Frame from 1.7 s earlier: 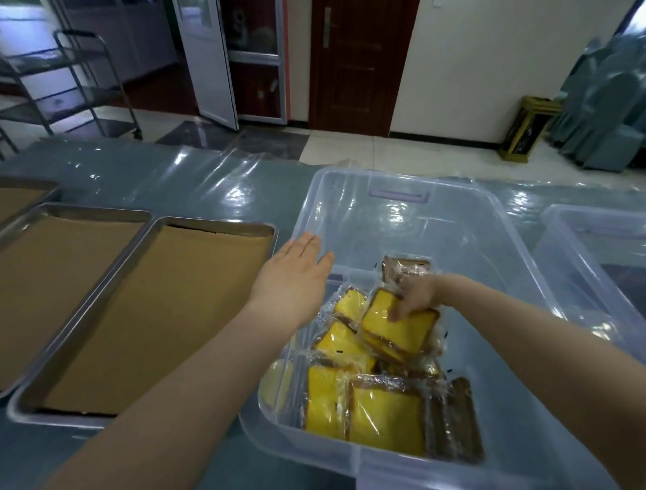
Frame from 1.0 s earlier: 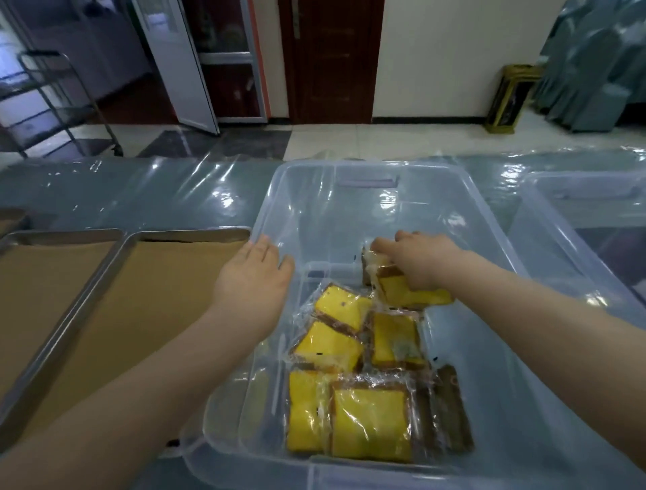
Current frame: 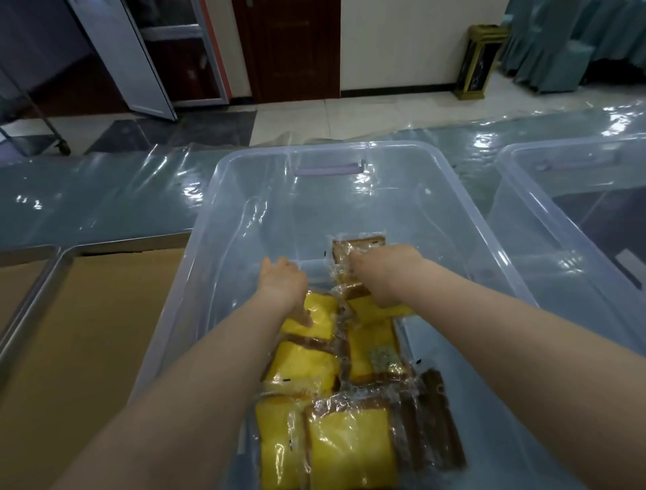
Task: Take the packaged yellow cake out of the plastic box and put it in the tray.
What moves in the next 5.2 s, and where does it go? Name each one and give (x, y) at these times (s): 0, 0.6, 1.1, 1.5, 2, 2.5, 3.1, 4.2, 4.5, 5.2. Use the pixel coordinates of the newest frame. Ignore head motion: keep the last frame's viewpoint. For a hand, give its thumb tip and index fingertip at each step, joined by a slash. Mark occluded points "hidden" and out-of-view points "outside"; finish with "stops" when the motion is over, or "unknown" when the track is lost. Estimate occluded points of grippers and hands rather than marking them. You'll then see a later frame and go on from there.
wrapped yellow cake slice with dark spot: (313, 315) (298, 350) (321, 358) (315, 278) (300, 254) (310, 259) (293, 200) outside outside outside
wrapped yellow cake slice: (302, 368) (291, 366) (283, 365) hidden hidden hidden hidden outside outside hidden
wrapped yellow cake slice: (378, 304) (360, 270) (361, 273) (359, 251) (389, 330) (372, 369) (363, 265) outside (25, 417) (70, 420)
wrapped yellow cake slice: hidden hidden hidden hidden hidden hidden hidden outside (76, 384) (125, 411)
left hand: (316, 323)/(297, 294) (288, 350)/(290, 318) (294, 354)/(306, 325) (274, 270)/(285, 246) (268, 261)/(269, 239) (277, 262)/(279, 242) (288, 222)/(263, 206) outside outside outside
right hand: (381, 279)/(357, 254) (377, 245)/(361, 235) (378, 245)/(359, 237) (374, 241)/(368, 222) (371, 332)/(368, 291) (360, 368)/(359, 324) (368, 247)/(350, 219) outside outside/(43, 375) outside

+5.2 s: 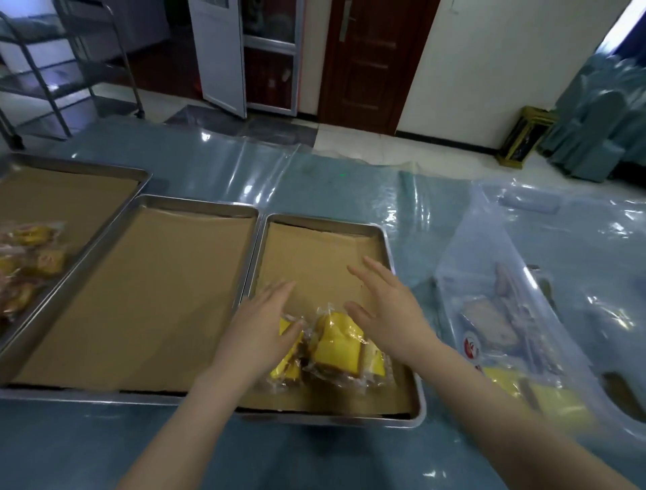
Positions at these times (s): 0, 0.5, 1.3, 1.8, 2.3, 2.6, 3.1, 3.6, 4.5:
wrapped yellow cake slice: (560, 406) (560, 406) (567, 418) (559, 410) (611, 314) outside (419, 303) (321, 335) (325, 327)
wrapped yellow cake slice: (503, 384) (503, 384) (503, 384) (503, 384) (570, 297) outside (351, 294) (292, 308) hidden
left hand: (305, 316)/(296, 272) (454, 297)/(463, 256) (589, 329)/(563, 262) (583, 326)/(560, 266) (582, 320)/(561, 265) (634, 309)/(587, 248) (394, 335)/(358, 298) (303, 340)/(287, 310) (548, 309)/(533, 268)
right hand: (344, 301)/(347, 260) (531, 296)/(513, 274) (557, 421)/(505, 350) (549, 405)/(525, 364) (602, 304)/(610, 281) outside (445, 295)/(447, 264) (399, 314)/(403, 279) (617, 317)/(600, 284)

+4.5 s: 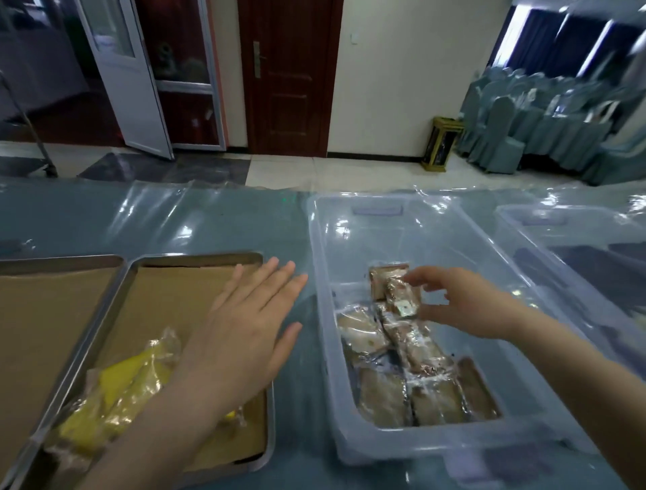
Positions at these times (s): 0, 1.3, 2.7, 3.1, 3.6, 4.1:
bunch of wrapped brown bread slices: (412, 323) (398, 301) (413, 274) (412, 281) (413, 278) (416, 276)
bunch of wrapped light brown bread slices: (424, 398) (424, 398) (424, 398) (424, 398) (416, 386) (433, 397)
left hand: (298, 322)/(298, 280) (377, 306)/(366, 262) (377, 311)/(394, 306) (369, 335)/(365, 333) (390, 387)/(390, 373) (423, 395)/(429, 384)
right hand: (411, 310)/(399, 280) (395, 300)/(407, 303) (436, 275)/(423, 255) (431, 276)/(417, 259) (432, 277)/(416, 255) (435, 276)/(419, 254)

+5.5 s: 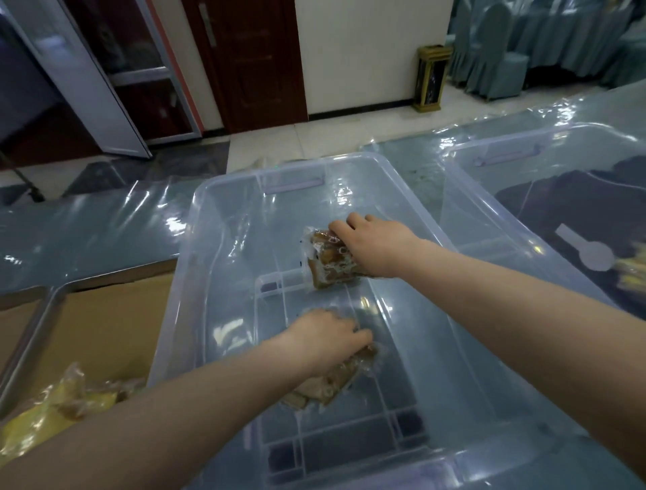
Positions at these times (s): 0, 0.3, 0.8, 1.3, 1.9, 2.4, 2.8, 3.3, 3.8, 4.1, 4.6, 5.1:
bunch of wrapped brown bread slices: (335, 257) (332, 222) (196, 121) outside (28, 382) (48, 380) outside outside stops
bunch of wrapped light brown bread slices: (328, 372) (321, 336) (58, 232) outside outside outside outside outside stops
single wrapped brown bread slice: hidden (335, 265) (335, 265) (335, 265) (335, 265) (335, 265) (335, 265) (335, 265) (335, 265) (335, 265) (331, 273) (288, 250)
left hand: (344, 341)/(365, 327) (297, 313)/(318, 307) outside outside outside outside outside outside (148, 310)/(138, 253) (241, 285)/(211, 221) (237, 283)/(209, 222) (200, 281)/(184, 230)
right hand: (365, 251)/(336, 225) (346, 224)/(319, 195) (74, 196)/(22, 97) outside outside outside outside outside (275, 259)/(266, 242) (318, 251)/(314, 232) (333, 265)/(331, 251) (290, 246)/(296, 228)

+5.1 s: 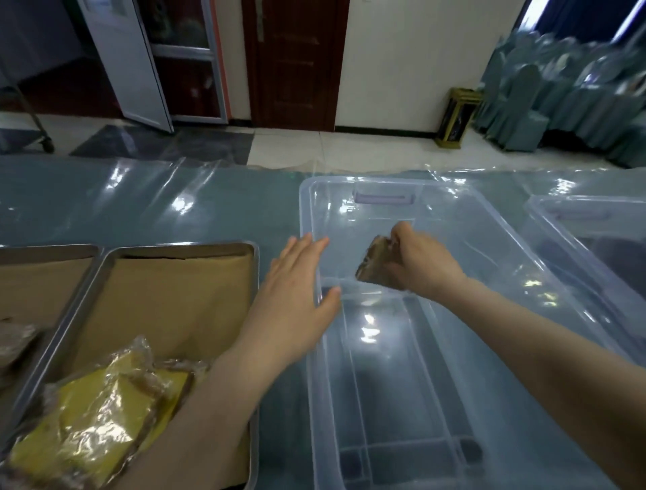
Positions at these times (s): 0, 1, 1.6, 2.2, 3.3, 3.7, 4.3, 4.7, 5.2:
wrapped yellow cake slice: (106, 419) (106, 419) (106, 419) (147, 367) (204, 280) (217, 269) (218, 272) (214, 266) (213, 271)
wrapped yellow cake slice: (80, 396) (80, 396) (80, 396) (80, 396) (125, 311) (141, 281) (144, 273) stops
single wrapped brown bread slice: (382, 263) outside outside stops
left hand: (340, 282)/(329, 228) outside outside outside/(1, 418) (159, 309)/(153, 282) (172, 272)/(161, 254) (156, 302)/(162, 287) (160, 296)/(163, 275) (75, 386)/(81, 354)
right hand: (386, 260)/(398, 243) outside outside (106, 404)/(149, 356) (194, 282)/(215, 269) (196, 279)/(197, 256) (188, 281)/(198, 262) (188, 276)/(200, 252) (178, 346)/(179, 370)

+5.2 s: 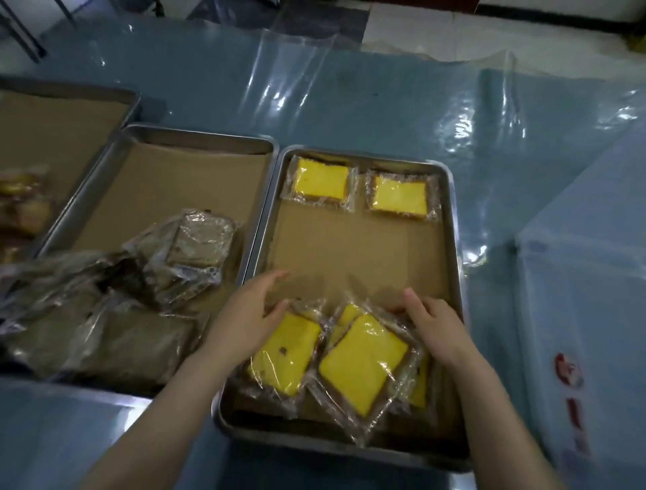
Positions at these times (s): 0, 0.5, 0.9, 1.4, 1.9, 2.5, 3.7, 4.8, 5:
wrapped yellow cake slice with dark spot: (285, 352) (296, 339) (300, 320) (306, 243) (319, 230) stops
wrapped yellow cake slice: hidden hidden hidden (302, 328) (302, 328) (302, 328) (305, 299) (309, 293) (309, 293)
wrapped yellow cake slice: (362, 362) (395, 311) (389, 267) (399, 250) (401, 238) (397, 240) (405, 247) stops
wrapped yellow cake slice: (348, 323) (348, 323) (348, 323) (348, 323) (348, 323) (348, 323) (391, 296) (400, 308) (400, 308)
wrapped yellow cake slice: (419, 382) (419, 382) (419, 382) (419, 382) (419, 382) (419, 382) (419, 382) (419, 382) (402, 402)
left hand: (288, 299)/(289, 267) (301, 356)/(288, 306) (303, 358)/(308, 287) (298, 266)/(341, 228) (332, 254)/(347, 219) (312, 286)/(331, 253) (277, 336)/(311, 298) (347, 357)/(339, 349) (366, 394)/(348, 366)
right hand: (404, 288)/(384, 308) (431, 279)/(420, 272) (371, 264)/(385, 226) (365, 251)/(387, 223) (365, 240)/(390, 214) (379, 243)/(394, 226) (390, 293)/(391, 254) (409, 336)/(414, 321) (384, 383)/(408, 329)

